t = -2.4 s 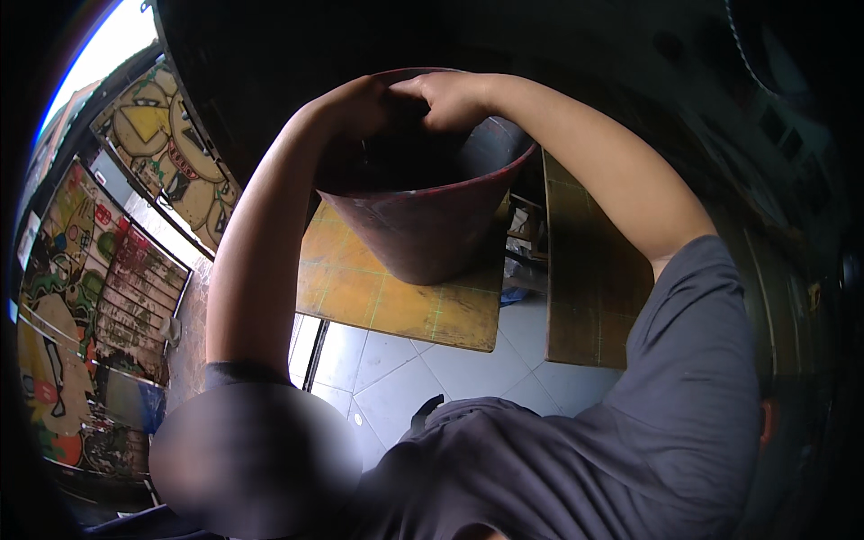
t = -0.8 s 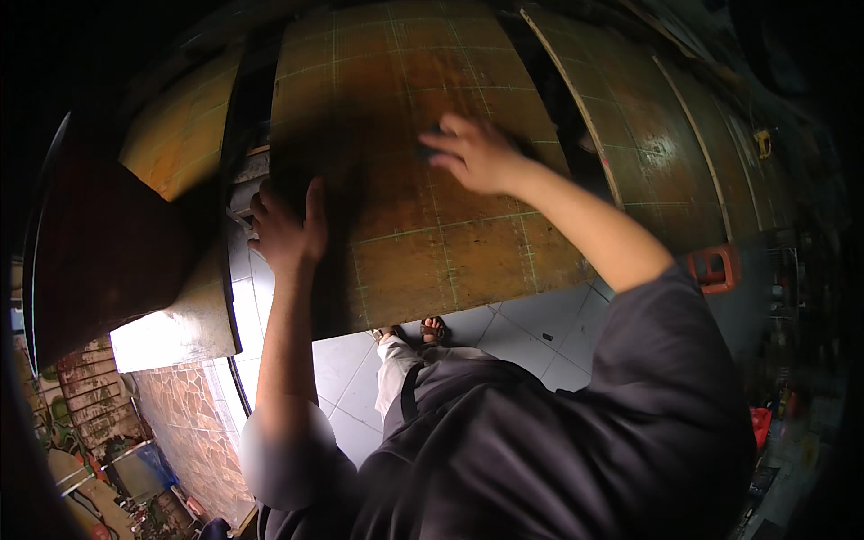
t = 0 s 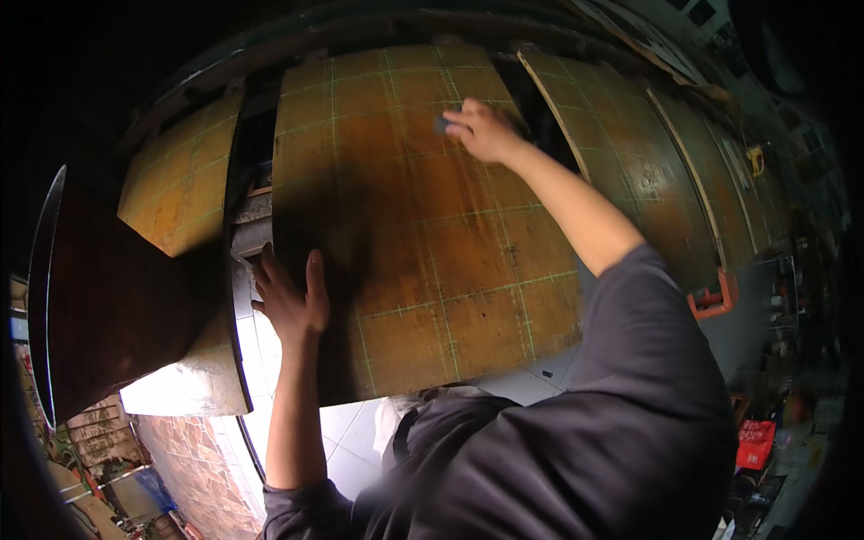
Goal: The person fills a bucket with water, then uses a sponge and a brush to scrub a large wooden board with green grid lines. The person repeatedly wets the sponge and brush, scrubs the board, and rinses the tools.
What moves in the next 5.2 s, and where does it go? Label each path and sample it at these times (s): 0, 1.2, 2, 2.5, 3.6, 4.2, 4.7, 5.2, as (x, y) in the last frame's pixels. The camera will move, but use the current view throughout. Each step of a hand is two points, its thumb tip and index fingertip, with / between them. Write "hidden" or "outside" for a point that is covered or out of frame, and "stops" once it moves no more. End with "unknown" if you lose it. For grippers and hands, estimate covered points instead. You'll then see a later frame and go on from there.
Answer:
blue-gray rectangular sponge: (450, 124) (532, 297) (447, 291) (251, 375) (213, 380) stops
left hand: (314, 256)/(262, 246) (313, 256)/(256, 246) (291, 267)/(258, 249) (252, 400)/(211, 375) (200, 414)/(169, 391) (164, 426)/(138, 415) (137, 426)/(111, 416) (142, 429)/(117, 420)
right hand: (450, 131)/(445, 118) (537, 303)/(529, 280) (441, 287)/(430, 266) (236, 366)/(217, 347) (94, 300)/(93, 300) unknown

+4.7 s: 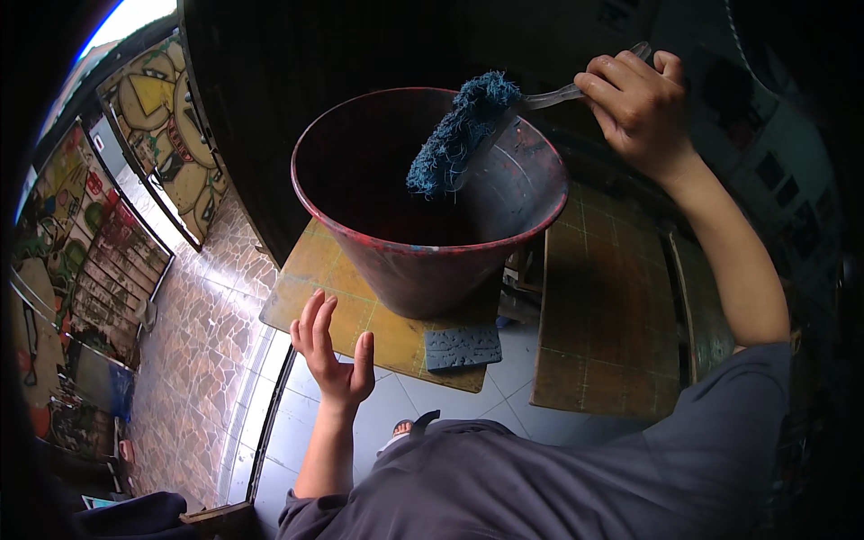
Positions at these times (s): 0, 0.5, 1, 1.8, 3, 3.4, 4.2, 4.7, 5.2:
gray scrub brush with blue bristles: (491, 121) (494, 108) (489, 157) (508, 169) (611, 324) (617, 360) (620, 352) (625, 360) (600, 291)
left hand: (367, 333)/(333, 300) (369, 340)/(335, 310) (378, 332)/(348, 298) (407, 359)/(385, 322) (559, 343)/(516, 322) (554, 343)/(513, 325) (566, 350)/(520, 326) (563, 349)/(514, 325) (567, 349)/(522, 329)
right hand: (591, 93)/(580, 79) (603, 103)/(596, 84) (582, 135)/(591, 165) (580, 202)/(592, 185) (627, 350)/(627, 336) (631, 403)/(632, 384) (631, 393)/(633, 373) (634, 410)/(637, 388) (607, 340)/(608, 319)

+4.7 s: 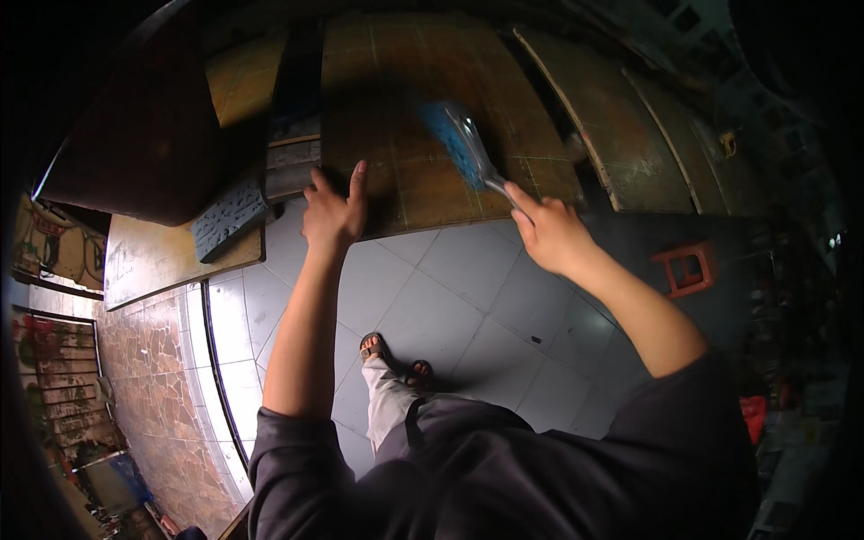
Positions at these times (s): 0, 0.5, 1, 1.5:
gray scrub brush with blue bristles: (470, 151) (399, 87) (399, 109) (387, 30)
left hand: (367, 166)/(311, 171) (371, 164)/(323, 170) (365, 171)/(321, 172) (386, 179)/(331, 182)
right hand: (514, 211)/(508, 183) (435, 137)/(431, 116) (438, 158)/(432, 134) (409, 61)/(405, 53)

